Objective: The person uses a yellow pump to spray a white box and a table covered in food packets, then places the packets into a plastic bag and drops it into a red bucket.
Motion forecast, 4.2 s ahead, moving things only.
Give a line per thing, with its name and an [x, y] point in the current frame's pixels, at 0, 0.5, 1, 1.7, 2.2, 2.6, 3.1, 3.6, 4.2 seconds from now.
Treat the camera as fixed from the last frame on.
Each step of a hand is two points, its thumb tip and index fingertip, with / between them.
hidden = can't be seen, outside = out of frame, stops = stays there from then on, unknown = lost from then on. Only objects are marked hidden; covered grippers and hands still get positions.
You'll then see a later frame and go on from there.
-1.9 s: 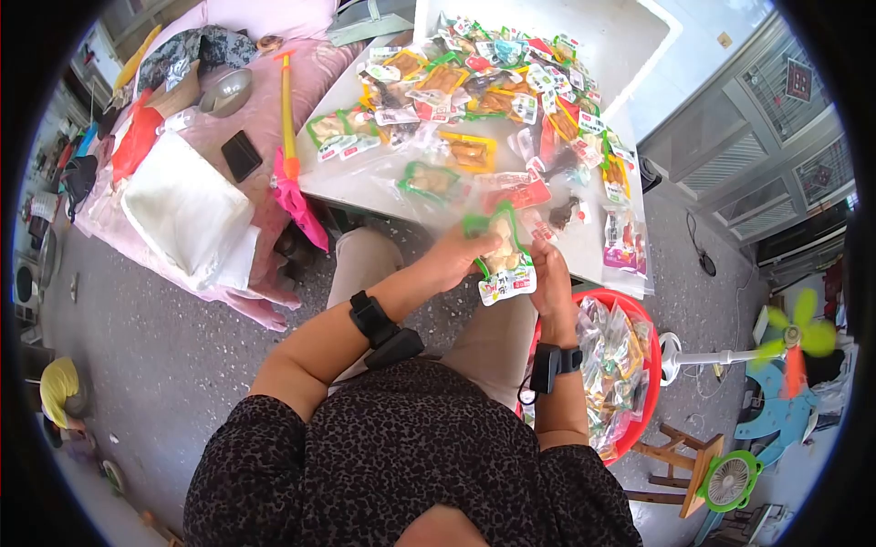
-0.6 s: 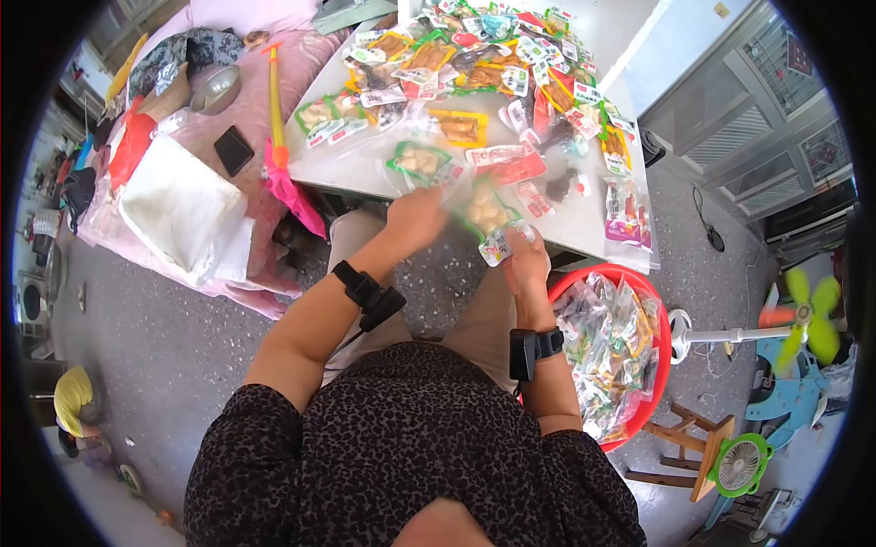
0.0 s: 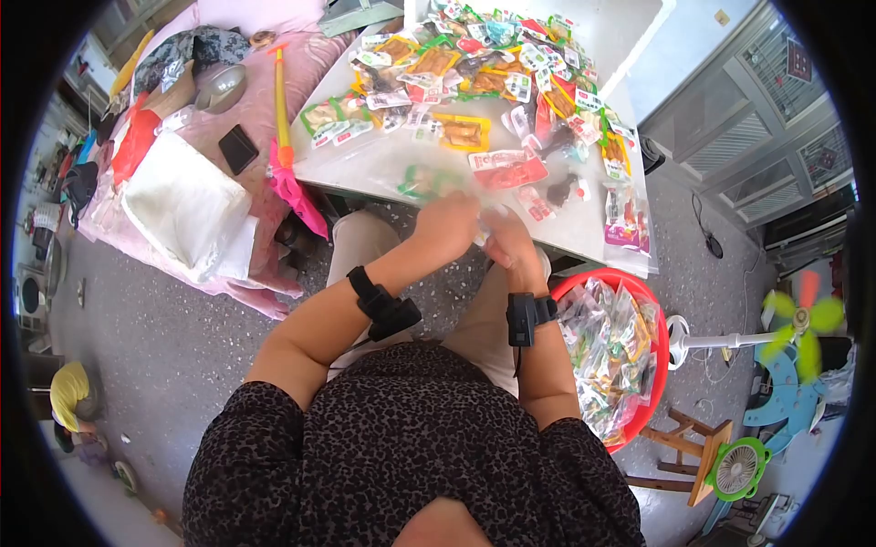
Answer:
clear plastic zip bag: [431, 185] [423, 183] [417, 190] [432, 165] [432, 165] [433, 169] [436, 182] [440, 180] [444, 185]
green snack packet: [427, 182] [400, 178] [396, 184] [411, 166] [408, 165] [410, 158] [420, 186] [428, 190] [437, 192]
green snack packet: [472, 212] [432, 186] [414, 187] [424, 154] [425, 152] [428, 151] [436, 173] [436, 161] hidden
left hand: [471, 217]/[475, 209] [468, 222]/[477, 202] [464, 218]/[466, 208] [460, 203]/[456, 182] [441, 209]/[440, 179] [434, 195]/[429, 165] [426, 140]/[424, 116] [426, 107]/[427, 97] [474, 148]/[472, 140]
right hand: [485, 210]/[475, 198] [460, 195]/[455, 188] [444, 191]/[439, 186] [459, 166]/[453, 166] [458, 177]/[451, 166] [457, 185]/[452, 173] [475, 188]/[470, 175] stops

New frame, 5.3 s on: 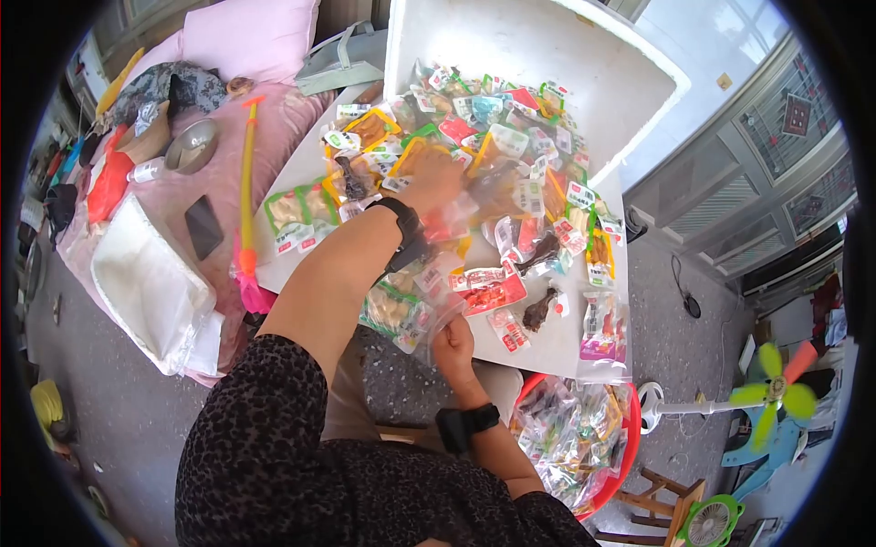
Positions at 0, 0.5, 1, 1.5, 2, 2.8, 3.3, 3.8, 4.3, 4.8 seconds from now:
clear plastic zip bag: [408, 304] [410, 305] [406, 306] [405, 318] [395, 312] [396, 326] [396, 322] [401, 313] [401, 337] [397, 351]
green snack packet: [390, 312] [390, 313] [391, 313] [382, 321] [381, 317] [382, 328] [381, 326] [381, 316] [380, 342] [372, 358]
green snack packet: [408, 280] [409, 278] [405, 279] [398, 291] [395, 291] [396, 301] [397, 299] [398, 289] [400, 320] [391, 336]
green snack packet: hidden hidden [467, 193] [457, 319] [490, 327] [465, 401] [486, 387] [489, 362] [459, 349] [423, 336]
left hand: [466, 185]/[460, 165] [456, 174]/[451, 168] [450, 168]/[443, 168] [471, 370]/[473, 363] [439, 366]/[437, 346] [436, 390]/[439, 377] [442, 364]/[440, 349] [439, 350]/[435, 345] [436, 382]/[434, 372] [432, 396]/[430, 393]
right hand: [439, 326]/[437, 314] [444, 331]/[437, 312] [443, 323]/[442, 316] [480, 338]/[474, 326] [506, 346]/[509, 328] [489, 418]/[494, 401] [508, 401]/[510, 385] [504, 379]/[505, 364] [479, 367]/[480, 352] [451, 362]/[440, 346]

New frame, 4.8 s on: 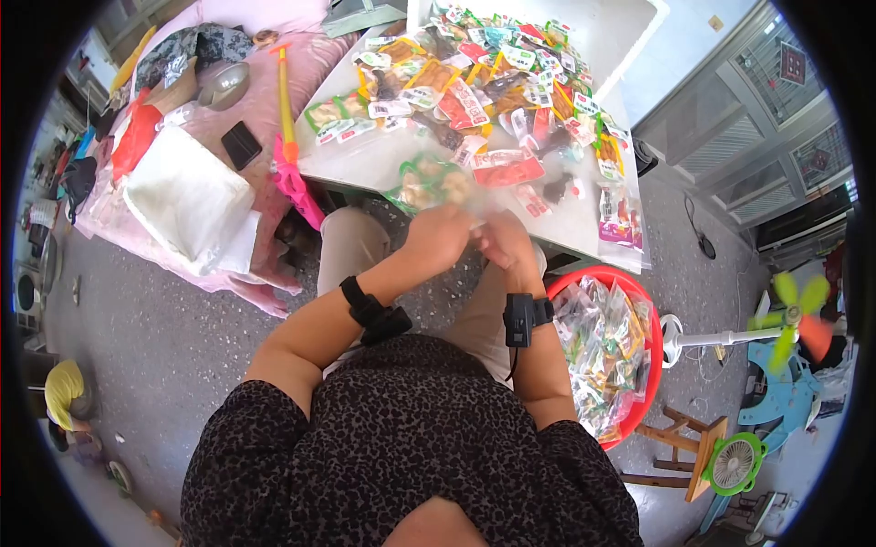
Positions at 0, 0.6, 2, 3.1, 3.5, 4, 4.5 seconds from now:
clear plastic zip bag: [435, 186] [433, 186] [448, 273] [611, 401] [607, 380] hidden hidden
green snack packet: [412, 194] [410, 191] [439, 280] hidden hidden hidden hidden
green snack packet: [456, 189] [436, 176] [460, 287] hidden hidden hidden hidden
left hand: [467, 231]/[465, 225] [460, 233]/[458, 224] [443, 243]/[455, 247] [413, 252]/[416, 253] [411, 251]/[414, 252] [386, 236]/[387, 239] [219, 196]/[212, 189]
right hand: [482, 212]/[471, 200] [464, 209]/[458, 204] [485, 290]/[491, 284] [636, 407]/[636, 411] [634, 392]/[633, 394] [549, 295]/[552, 288] [496, 276]/[498, 267]

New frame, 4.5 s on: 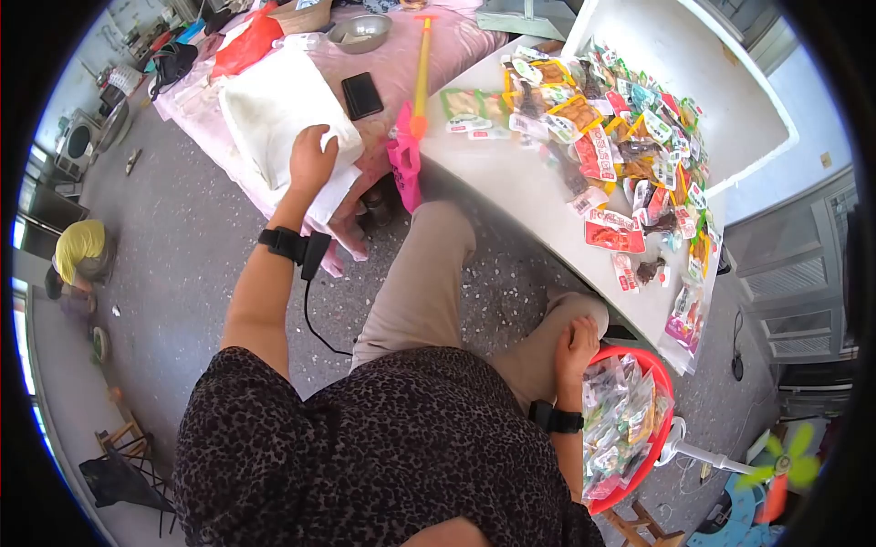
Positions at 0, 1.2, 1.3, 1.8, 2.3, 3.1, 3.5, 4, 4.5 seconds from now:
clear plastic zip bag: [304, 137] [298, 110] [334, 113] [472, 251] [474, 254] [499, 224] [508, 152] [511, 176] [517, 186]
clear packet with dark drumstick: [646, 271] [646, 271] [646, 271] [646, 271] [646, 271] [646, 271] [646, 272] [641, 263] [581, 265]
left hand: [332, 140]/[326, 129] [296, 105]/[302, 107] [342, 108]/[349, 117] [500, 270]/[498, 276] [502, 284]/[502, 287] [496, 232]/[501, 222] [535, 206]/[536, 203] [551, 223]/[550, 220] [554, 229]/[552, 225]
right hand: [568, 330]/[574, 323] [568, 330]/[574, 321] [572, 328]/[578, 320] [508, 279]/[505, 270] [510, 280]/[504, 276] [530, 266]/[531, 261] [643, 296]/[653, 277] [658, 258]/[659, 255] [587, 242]/[585, 242]

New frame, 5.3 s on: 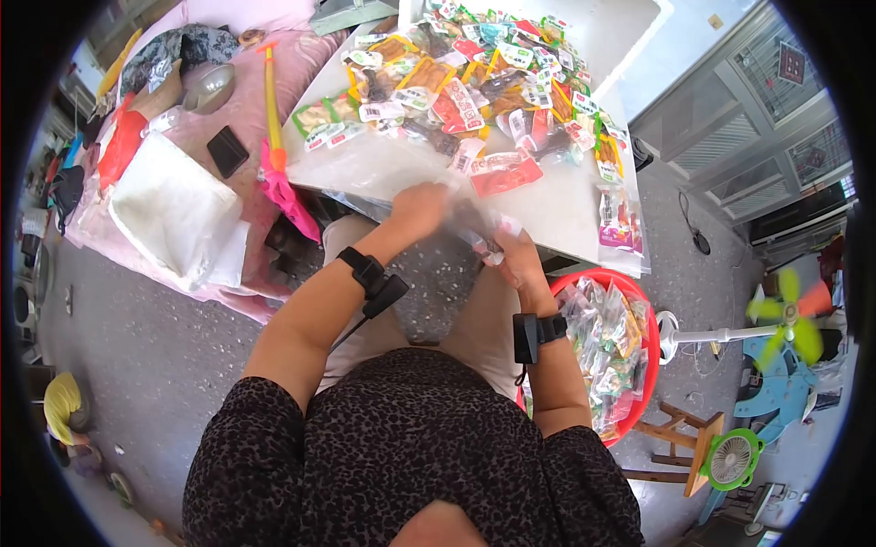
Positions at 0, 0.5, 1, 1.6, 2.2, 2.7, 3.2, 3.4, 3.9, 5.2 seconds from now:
clear plastic zip bag: [390, 174] [409, 172] [410, 173] [398, 172] stops
clear packet with dark drumstick: [472, 222] [449, 176] [426, 181] [403, 171] [403, 170] [404, 170] [401, 166] [401, 165] [406, 170] [391, 178]
clear packet with dark drumstick: [441, 141] [441, 141] [441, 141] [441, 141] [484, 138] [485, 217] [476, 191] [480, 194] [482, 218] [406, 166]
left hand: [442, 201]/[441, 197] [470, 206]/[472, 201] [450, 217]/[452, 211] [439, 198]/[441, 191] [441, 197]/[442, 189] [449, 192]/[457, 171] [442, 177]/[444, 182] [439, 177]/[442, 181] [461, 191]/[466, 167] [458, 190]/[458, 174]
right hand: [496, 229]/[492, 220] [479, 194]/[469, 183] [460, 201]/[448, 194] [474, 180]/[473, 181] [516, 128]/[516, 128] [476, 183]/[478, 184] [492, 203]/[488, 184] [510, 232]/[507, 210] [524, 227]/[524, 217] [590, 152]/[593, 151]

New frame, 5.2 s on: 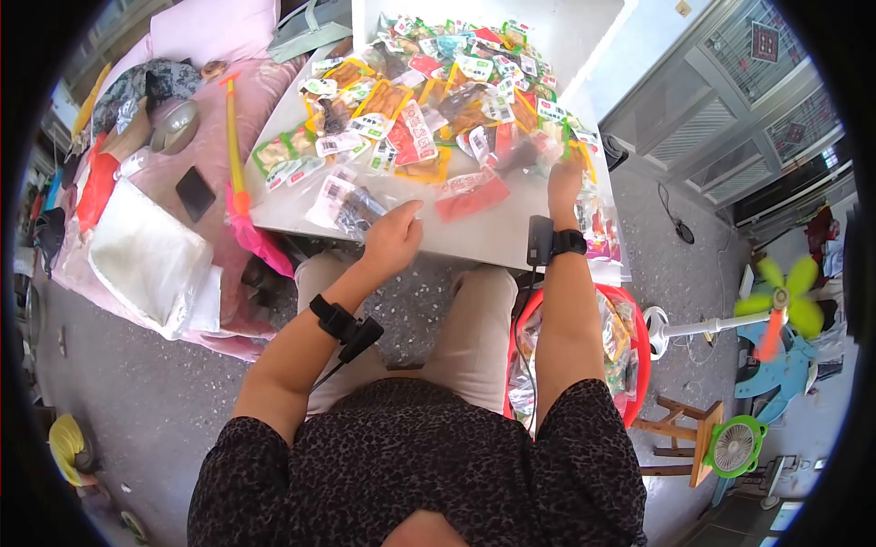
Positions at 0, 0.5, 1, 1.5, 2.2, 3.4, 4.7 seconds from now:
clear packet with dark drumstick: [524, 155] [534, 147] [496, 232] [444, 276] [484, 253] [399, 235] [367, 213]
left hand: [417, 223]/[417, 206] [418, 222]/[416, 202] [418, 239]/[416, 208] [424, 250]/[433, 241] [413, 250]/[405, 233] [401, 250]/[400, 242] [406, 265]/[409, 251]
right hand: [558, 163]/[561, 161] [567, 128]/[565, 133] [522, 205]/[525, 209] [439, 295]/[446, 279] [526, 269]/[527, 264] [444, 242]/[433, 239] [429, 234]/[424, 232]

